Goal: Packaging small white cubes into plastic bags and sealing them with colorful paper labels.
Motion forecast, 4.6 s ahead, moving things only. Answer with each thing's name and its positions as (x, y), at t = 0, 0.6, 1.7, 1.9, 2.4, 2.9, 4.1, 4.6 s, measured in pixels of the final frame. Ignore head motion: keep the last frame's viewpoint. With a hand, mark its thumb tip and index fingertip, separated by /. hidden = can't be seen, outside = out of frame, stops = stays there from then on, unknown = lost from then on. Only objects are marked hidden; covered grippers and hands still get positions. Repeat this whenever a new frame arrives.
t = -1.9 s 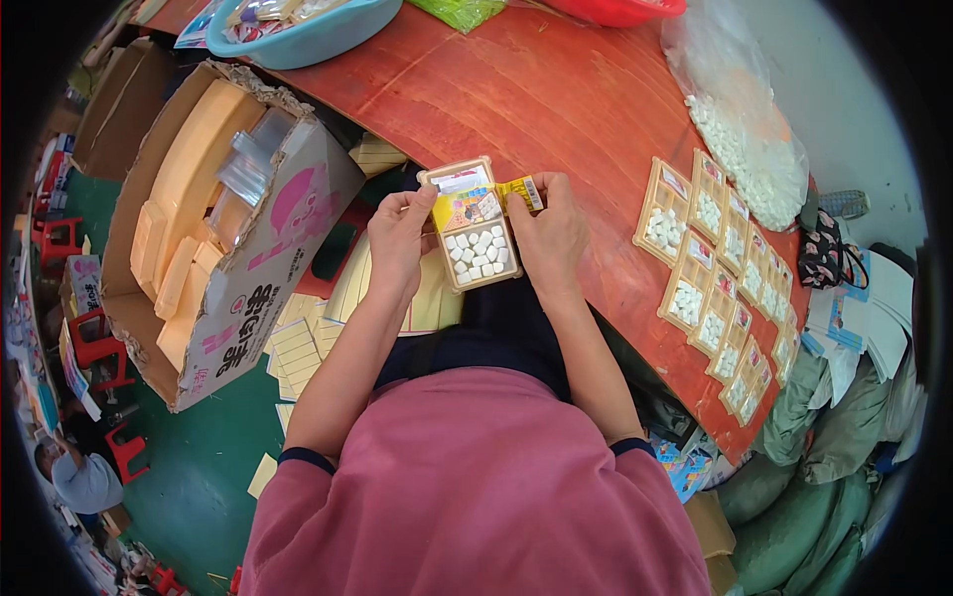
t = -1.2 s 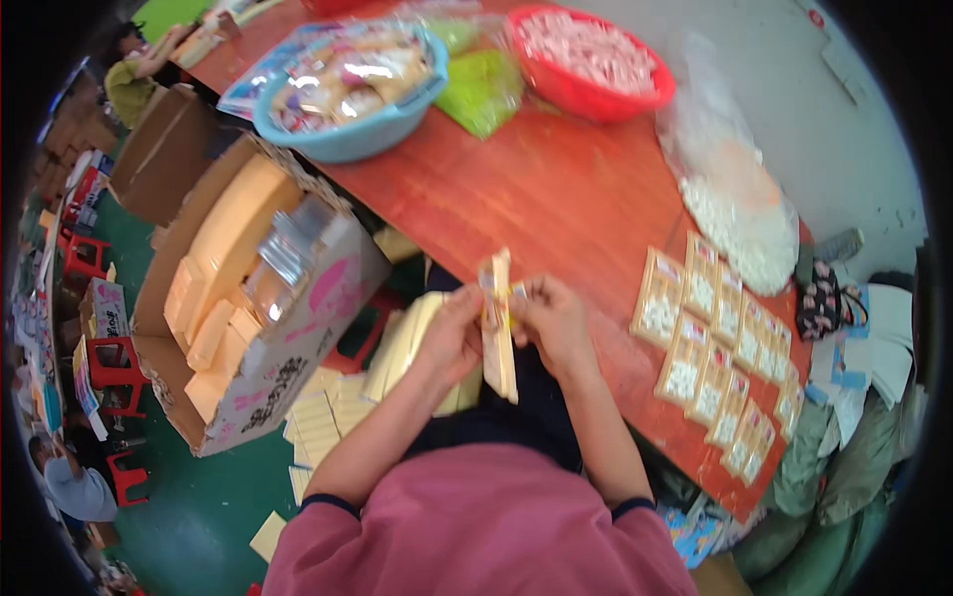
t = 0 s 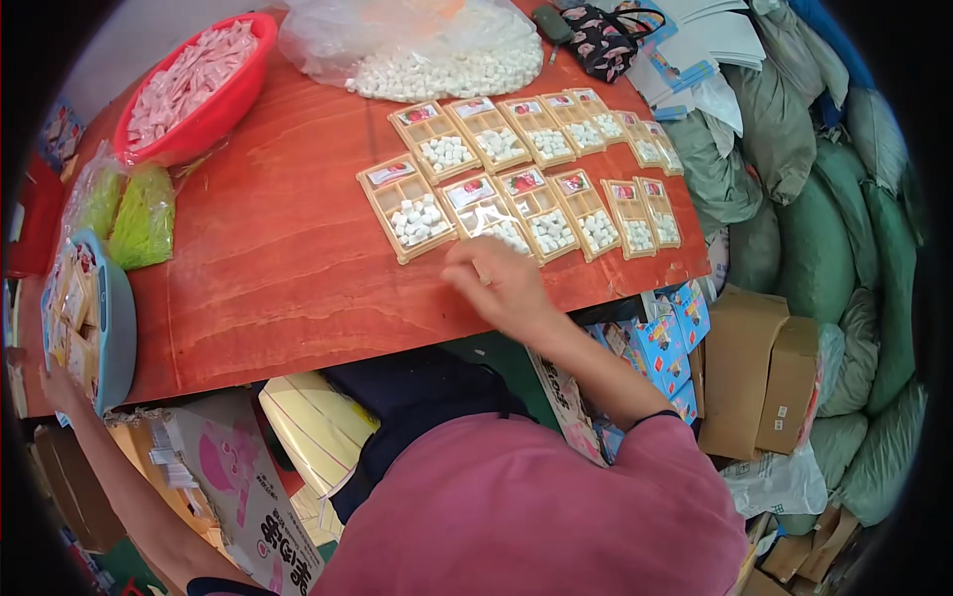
tan tray pack of white cubes: (407, 207) (397, 213) (250, 305) stops
tan tray pack of white cubes: (433, 140) (419, 133) (282, 202) stops
tan tray pack of white cubes: (485, 215) (476, 232) (327, 302) stops
tan tray pack of white cubes: (539, 213) (527, 205) (375, 249) stops
sticker sheet with yellow backing: (316, 428) (316, 428) (321, 433) (321, 438) (319, 456) (319, 471) (318, 464) (313, 448)
yellow label strip: hidden hidden hidden (303, 397) (318, 429) hidden (324, 422) (324, 430)
left hand: (44, 349)/(37, 358) (466, 176)/(466, 139) (278, 388)/(251, 382) (282, 418)/(261, 411) (260, 423)/(265, 425) (265, 425)/(271, 421) (267, 423)/(274, 419) (272, 402)/(270, 406)
right hand: (447, 276)/(455, 265) (487, 258)/(506, 207) (356, 419)/(336, 400) (338, 442)/(317, 428) (277, 420)/(277, 418) (270, 415)/(275, 418) (292, 395)/(296, 401) (333, 424)/(326, 421)

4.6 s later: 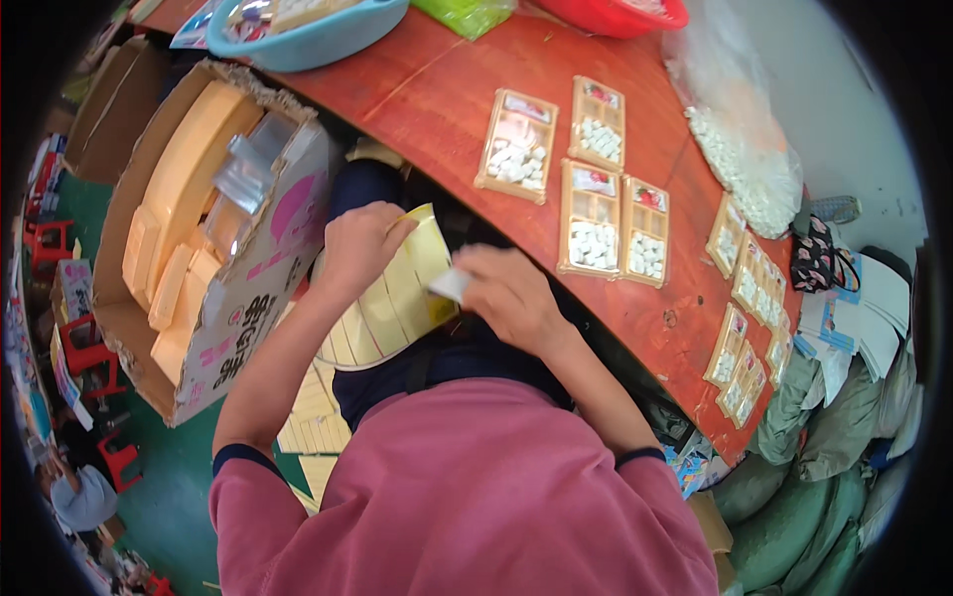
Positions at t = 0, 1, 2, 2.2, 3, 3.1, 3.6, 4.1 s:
tan tray pack of white cubes: (517, 145) (517, 145) (512, 150) (515, 149) (516, 151) (516, 151) (461, 171) (440, 185)
sticker sheet with yellow backing: (390, 291) (415, 282) stops
yellow label strip: (445, 291) (543, 139) (644, 138) (640, 137) (525, 131) (525, 133) (461, 158) (447, 172)
left hand: (412, 222)/(400, 223) (481, 109)/(480, 103) (488, 199)/(516, 167) (491, 197)/(522, 165) (491, 105)/(477, 98) (494, 112)/(477, 103) (416, 151)/(409, 148) (404, 174)/(404, 176)
right hand: (472, 296)/(475, 289) (614, 148)/(626, 144) (687, 154)/(699, 155) (672, 145)/(685, 145) (573, 137)/(596, 137) (570, 140)/(596, 140) (505, 148)/(525, 134) (483, 163)/(504, 145)

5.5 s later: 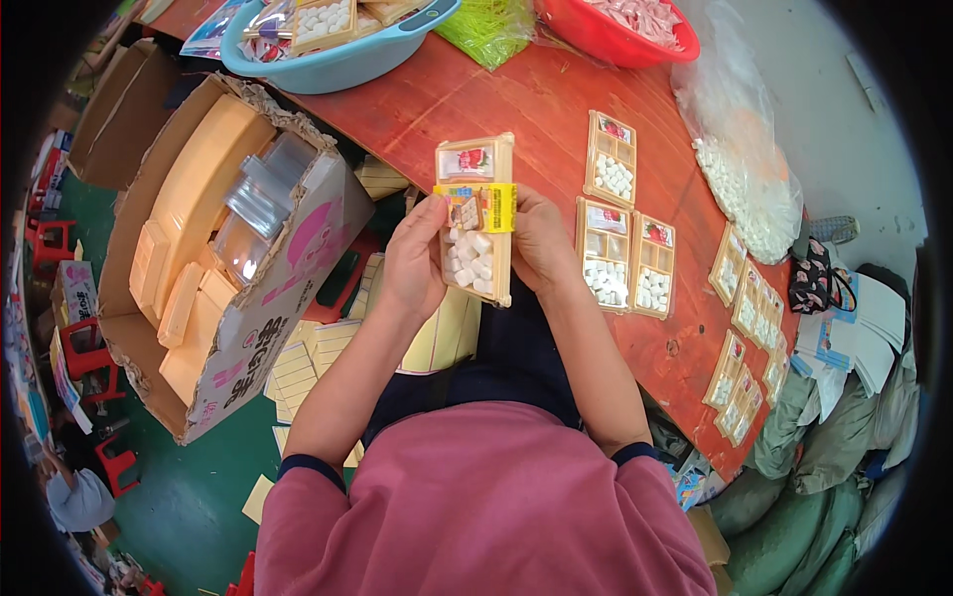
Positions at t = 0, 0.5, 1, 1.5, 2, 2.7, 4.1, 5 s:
tan tray pack of white cubes: (476, 219) (472, 220) (488, 207) (531, 218) (551, 230) (557, 230) (390, 38) hidden
yellow label strip: (476, 207) (469, 208) (485, 204) (527, 207) (556, 216) (555, 221) (373, 15) hidden
left hand: (432, 195)/(460, 188) (433, 197)/(460, 190) (455, 195)/(475, 197) (489, 209)/(501, 180) (539, 210)/(530, 199) (538, 214)/(523, 218) (346, 25)/(349, 21) (458, 255)/(441, 233)
right hand: (486, 194)/(478, 187) (498, 193)/(489, 195) (542, 203)/(541, 188) (553, 206)/(534, 199) (546, 224)/(525, 217) (574, 199)/(525, 207) (526, 157)/(526, 131) (504, 305)/(501, 291)

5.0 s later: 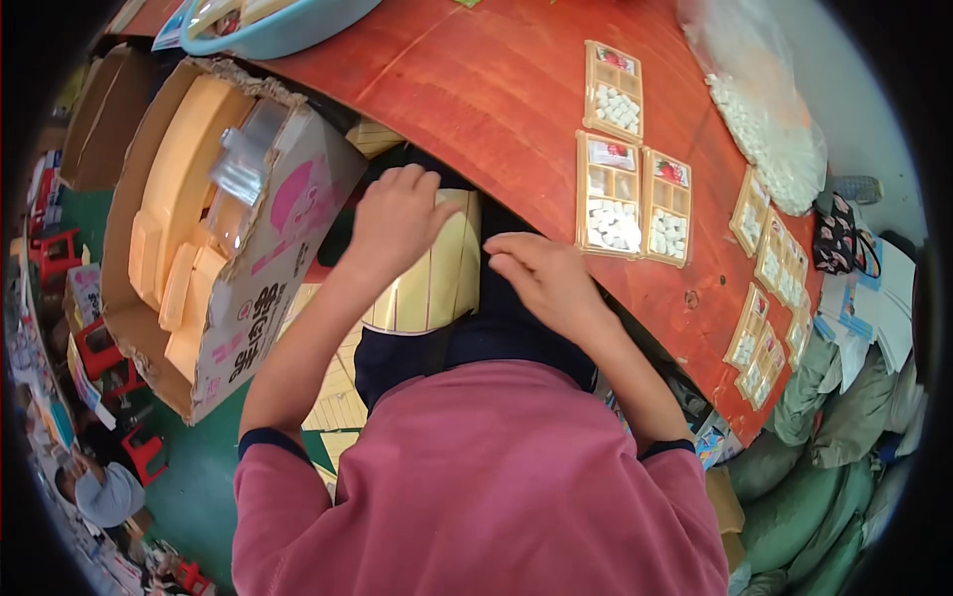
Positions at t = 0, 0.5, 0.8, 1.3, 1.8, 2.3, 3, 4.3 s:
sticker sheet with yellow backing: (427, 268) (381, 281) (376, 297) (355, 290) (412, 274) (420, 282) (421, 278) (425, 262)
blue label strip: hidden hidden hidden (257, 307) (257, 307) (257, 307) (421, 276) (422, 268)
left hand: (447, 204)/(427, 183) (349, 240)/(344, 236) (320, 285)/(315, 261) (335, 370)/(327, 364) (329, 253)/(304, 234) (406, 223)/(391, 228) (385, 219)/(395, 222) (391, 222)/(390, 227)
right hand: (499, 255)/(496, 240) (444, 247)/(451, 213) (450, 266)/(463, 243) (503, 271)/(499, 269) (531, 244)/(524, 238) (430, 239)/(428, 226) (409, 222)/(411, 224) (445, 264)/(456, 254)

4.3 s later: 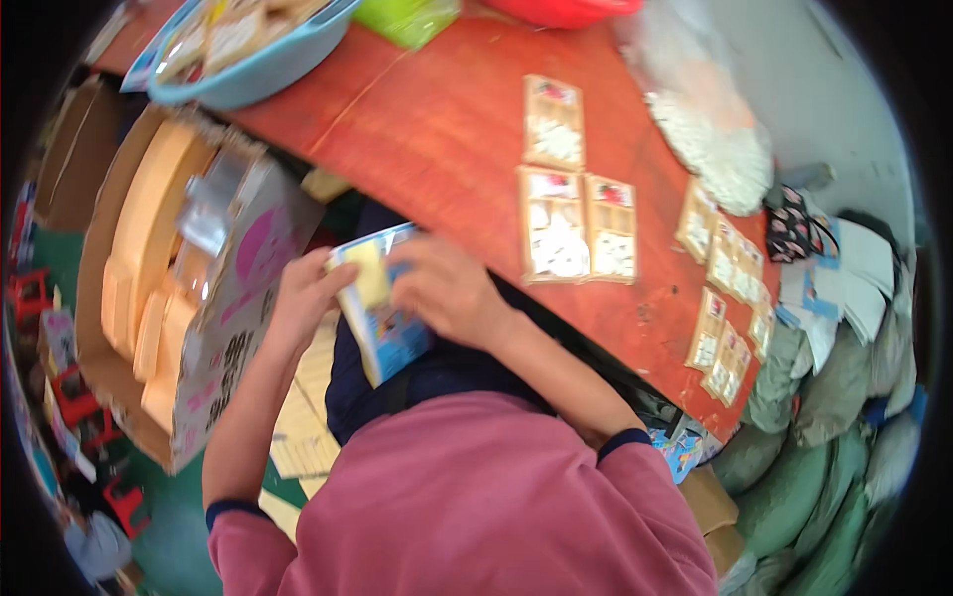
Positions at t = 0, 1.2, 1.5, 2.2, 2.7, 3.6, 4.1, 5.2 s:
tan tray pack of white cubes: (554, 122) (485, 200) (481, 212) (479, 218) (455, 251) (466, 240) (433, 67) (394, 82)
blue label strip: (381, 308) (603, 295) (523, 260) (482, 200) (459, 235) (462, 222) (427, 47) (375, 74)
blue label strip: (410, 331) (410, 331) (410, 331) (410, 331) (410, 331) (410, 331) (410, 331) (399, 306)
left hand: (350, 265)/(350, 270) (514, 234)/(524, 183) (468, 258)/(479, 210) (434, 210)/(414, 210) (419, 238)/(412, 233) (436, 205)/(450, 207) (408, 61)/(413, 55) (371, 256)/(365, 244)
right hand: (403, 303)/(412, 293) (638, 248)/(632, 247) (595, 180)/(590, 181) (519, 186)/(544, 174) (496, 222)/(518, 205) (480, 202)/(469, 194) (487, 186)/(485, 187) (389, 248)/(388, 256)

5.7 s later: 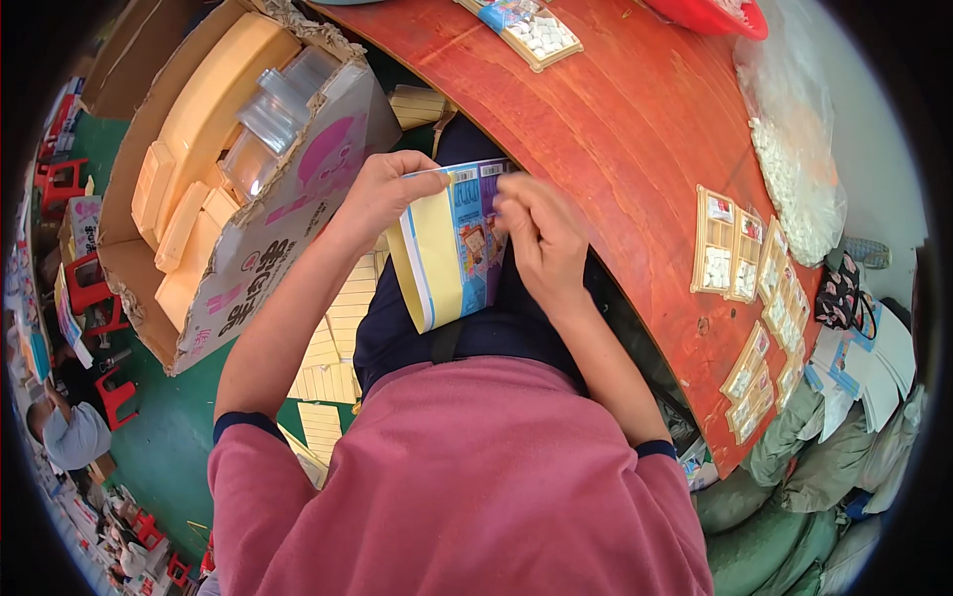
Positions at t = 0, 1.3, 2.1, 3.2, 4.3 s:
tan tray pack of white cubes: (715, 241) (694, 237) (651, 236) (565, 230) (596, 257)
sticker sheet with yellow backing: (451, 244) (453, 209) stops
blue label strip: (471, 243) (696, 382) (660, 219) (568, 216) (571, 237)
left hand: (445, 179)/(443, 181) (674, 313)/(707, 271) (641, 198)/(632, 172) (520, 194)/(523, 191) (588, 212)/(598, 214)
right hand: (506, 206)/(501, 184) (766, 385)/(764, 372) (706, 235)/(719, 238) (610, 217)/(643, 209) (609, 219)/(613, 210)

